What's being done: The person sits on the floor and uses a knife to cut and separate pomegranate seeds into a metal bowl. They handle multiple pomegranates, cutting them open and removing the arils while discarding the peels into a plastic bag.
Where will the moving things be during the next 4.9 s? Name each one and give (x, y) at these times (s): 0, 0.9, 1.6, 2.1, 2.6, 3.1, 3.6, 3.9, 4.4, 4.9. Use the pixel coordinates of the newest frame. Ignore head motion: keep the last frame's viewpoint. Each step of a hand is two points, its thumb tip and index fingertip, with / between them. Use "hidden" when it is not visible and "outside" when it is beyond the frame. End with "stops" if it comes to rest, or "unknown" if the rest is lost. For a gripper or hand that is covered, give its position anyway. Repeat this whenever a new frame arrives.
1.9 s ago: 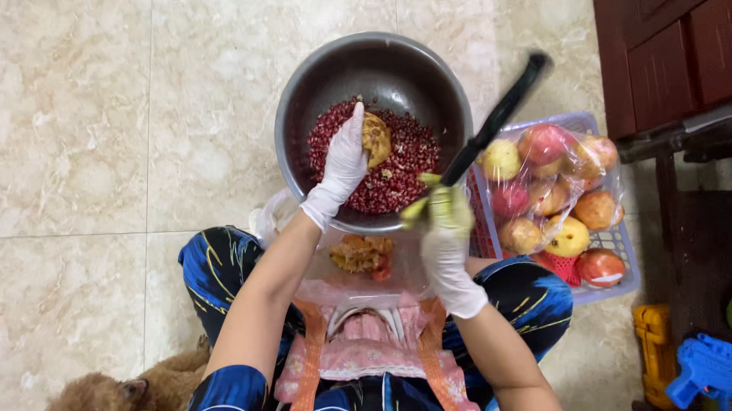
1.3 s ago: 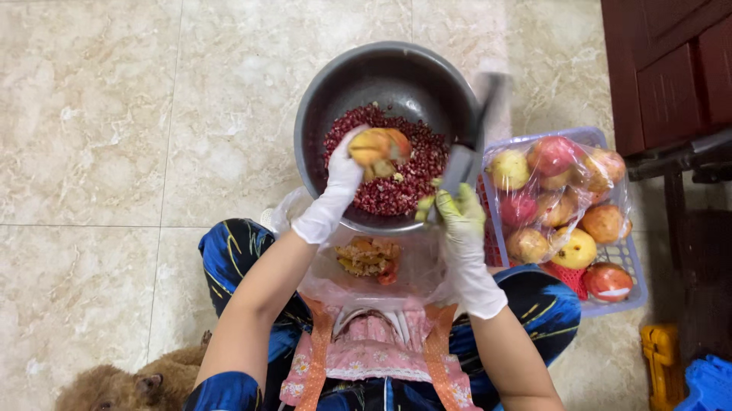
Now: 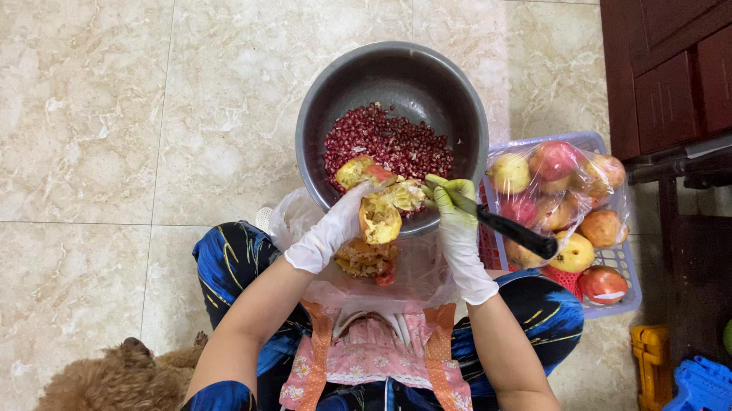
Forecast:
black-handled knife: (492, 218) (483, 215) (508, 209) (510, 213) (518, 214) (512, 212) (513, 213) (512, 214) (513, 214) (518, 213)
torn pomegranate rind: (379, 200) (375, 203) (384, 253) (374, 253) stops
left hand: (374, 183)/(393, 185) (369, 188)/(382, 189) (396, 243)/(407, 236) (400, 208)/(399, 202) (371, 143)/(376, 139) (387, 170)/(385, 168) (360, 142)/(367, 140) (369, 152)/(367, 151) (383, 153)/(380, 152) (390, 166)/(392, 162)
right hand: (437, 188)/(442, 187) (427, 188)/(432, 187) (455, 182)/(462, 179) (451, 187)/(460, 184) (459, 186)/(465, 183) (453, 188)/(460, 186) (453, 188)/(458, 185) (451, 189)/(457, 187) (453, 190)/(458, 187) (458, 188)/(463, 186)

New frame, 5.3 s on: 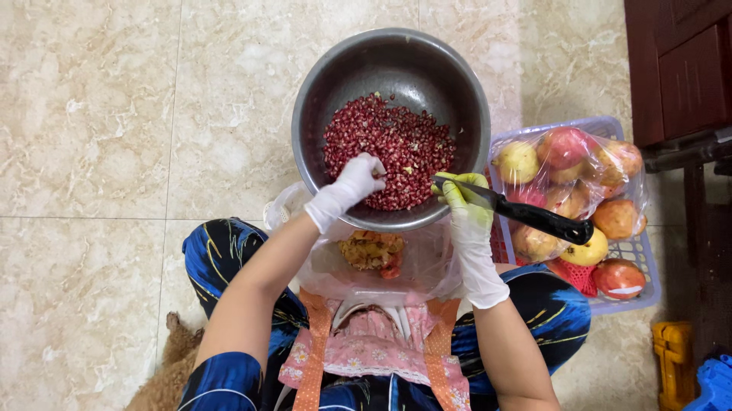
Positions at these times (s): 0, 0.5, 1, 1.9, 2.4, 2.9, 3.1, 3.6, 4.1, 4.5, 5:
black-handled knife: (509, 208) (508, 208) (514, 206) (432, 149) (476, 139) (552, 188) (562, 196) (525, 254) (500, 246) (508, 247) (506, 234)
left hand: (381, 181)/(381, 176) (401, 158)/(404, 157) (391, 154)/(392, 150) (398, 182)/(399, 182) (377, 245)/(380, 229) (412, 185)/(418, 159) (379, 187)/(380, 178) (388, 148)/(389, 144) (338, 153)/(343, 154) (363, 162)/(363, 162) (417, 167)/(416, 170)
right hand: (446, 183)/(453, 181) (446, 182)/(452, 179) (451, 178)/(458, 176) (414, 182)/(414, 173) (456, 167)/(445, 163) (506, 188)/(488, 176) (516, 198)/(497, 180) (507, 195)/(514, 168) (514, 189)/(502, 168) (513, 189)/(504, 166) (523, 176)/(512, 160)

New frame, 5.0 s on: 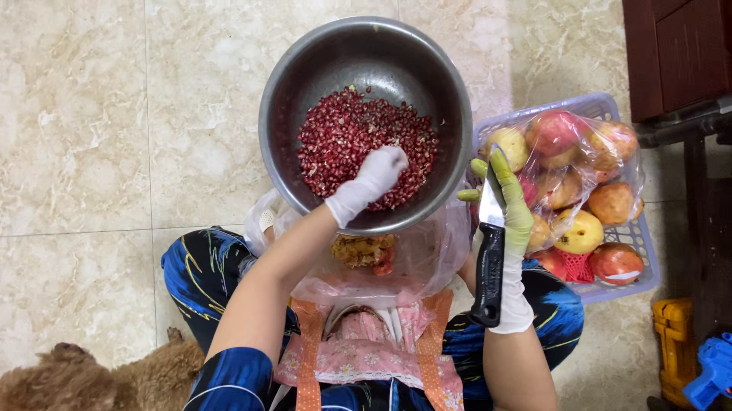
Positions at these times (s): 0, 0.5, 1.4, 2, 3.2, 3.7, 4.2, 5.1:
black-handled knife: (491, 234) (480, 233) (430, 214) (408, 193) (389, 186) stops
left hand: (403, 162)/(402, 164) (395, 148)/(395, 147) (379, 160)/(379, 164) (374, 248)/(366, 248) (391, 247)/(390, 241) (390, 245)/(391, 240) (389, 239)/(393, 232) (384, 210)/(390, 193)
right hand: (505, 174)/(494, 156) (497, 173)/(488, 157) (427, 198)/(430, 155) (394, 170)/(416, 122) (519, 190)/(521, 179) (513, 187)/(517, 182) (515, 178)/(508, 175) (571, 211)/(587, 211)

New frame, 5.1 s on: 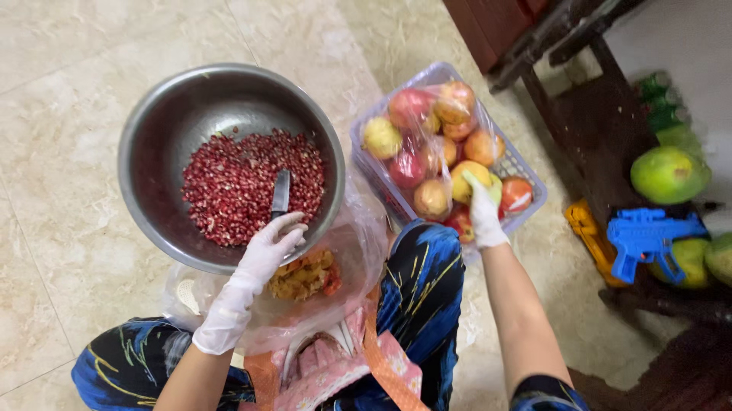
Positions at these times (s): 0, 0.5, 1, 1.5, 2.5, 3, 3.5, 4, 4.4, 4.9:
black-handled knife: (279, 205) (301, 224) (316, 235) (298, 226) (330, 242) (345, 250) hidden hidden hidden hidden
yellow pomegranate with dark spots: (471, 183) (335, 216) (221, 224) (243, 213) (247, 222) (243, 216) (252, 212) (248, 211) (256, 222) (267, 215)
left hand: (299, 230)/(301, 213) (274, 199)/(324, 189) (203, 236)/(203, 201) (213, 213)/(243, 197) (231, 224)/(231, 198) (235, 224)/(210, 191) (230, 221)/(238, 193) (248, 220)/(220, 191) (206, 212)/(262, 203) (249, 210)/(256, 195)
right hand: (466, 173)/(482, 168) (357, 178)/(337, 162) (295, 212)/(314, 171) (303, 238)/(280, 196) (285, 238)/(275, 209) (288, 222)/(274, 203) (296, 226)/(283, 202) (297, 222)/(287, 201) (301, 230)/(286, 206) (293, 223)/(285, 196)

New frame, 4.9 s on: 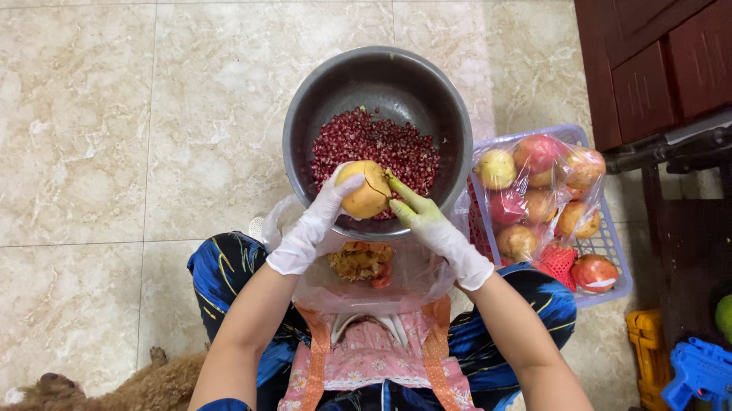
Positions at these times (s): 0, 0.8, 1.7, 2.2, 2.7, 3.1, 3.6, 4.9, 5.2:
black-handled knife: hidden (421, 235) (425, 226) (427, 225) (425, 227) (431, 224) (438, 250) (417, 242) (415, 239)
yellow pomegranate with dark spots: (363, 190) (365, 189) (369, 188) (327, 166) (330, 168) (330, 168) (330, 168) (335, 170) (369, 169)
round pomegranate cap: hidden (386, 176) (407, 171) (393, 174) (380, 189) (389, 180) (375, 185) (358, 281) (358, 281)
left hand: (358, 179)/(360, 169) (358, 175)/(361, 169) (378, 189)/(362, 164) (350, 174)/(333, 143) (376, 179)/(375, 181) (367, 181)/(367, 166) (372, 178)/(371, 179) (356, 165)/(327, 145) (365, 175)/(359, 148)
right hand: (392, 204)/(391, 178) (400, 191)/(388, 179) (423, 170)/(413, 192) (412, 178)/(420, 212) (409, 181)/(390, 180) (419, 172)/(418, 206) (394, 199)/(391, 178) (398, 189)/(396, 227) (400, 192)/(398, 229)

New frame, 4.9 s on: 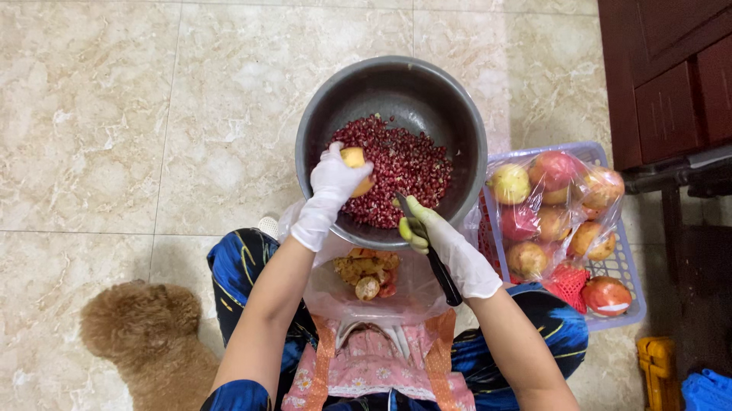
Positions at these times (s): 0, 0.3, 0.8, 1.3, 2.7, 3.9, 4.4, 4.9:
black-handled knife: (429, 250) (428, 247) (427, 254) hidden hidden hidden (436, 269) (427, 256)
yellow pomegranate with dark spots: (349, 171) (385, 173) (381, 176) (377, 183) (377, 177) (377, 176) (376, 170) (382, 177)
left hand: (371, 168)/(343, 146) (381, 179)/(375, 151) (390, 183)/(374, 145) (363, 167)/(376, 164) (363, 165)/(381, 165) (362, 164)/(370, 159) (366, 167)/(352, 159) (383, 187)/(367, 146)
right hand: (413, 195)/(409, 234) (416, 198)/(411, 236) (403, 205)/(394, 199) (405, 211)/(402, 189) (405, 211)/(409, 177) (400, 214)/(411, 174) (394, 218)/(398, 194) (402, 207)/(396, 188)

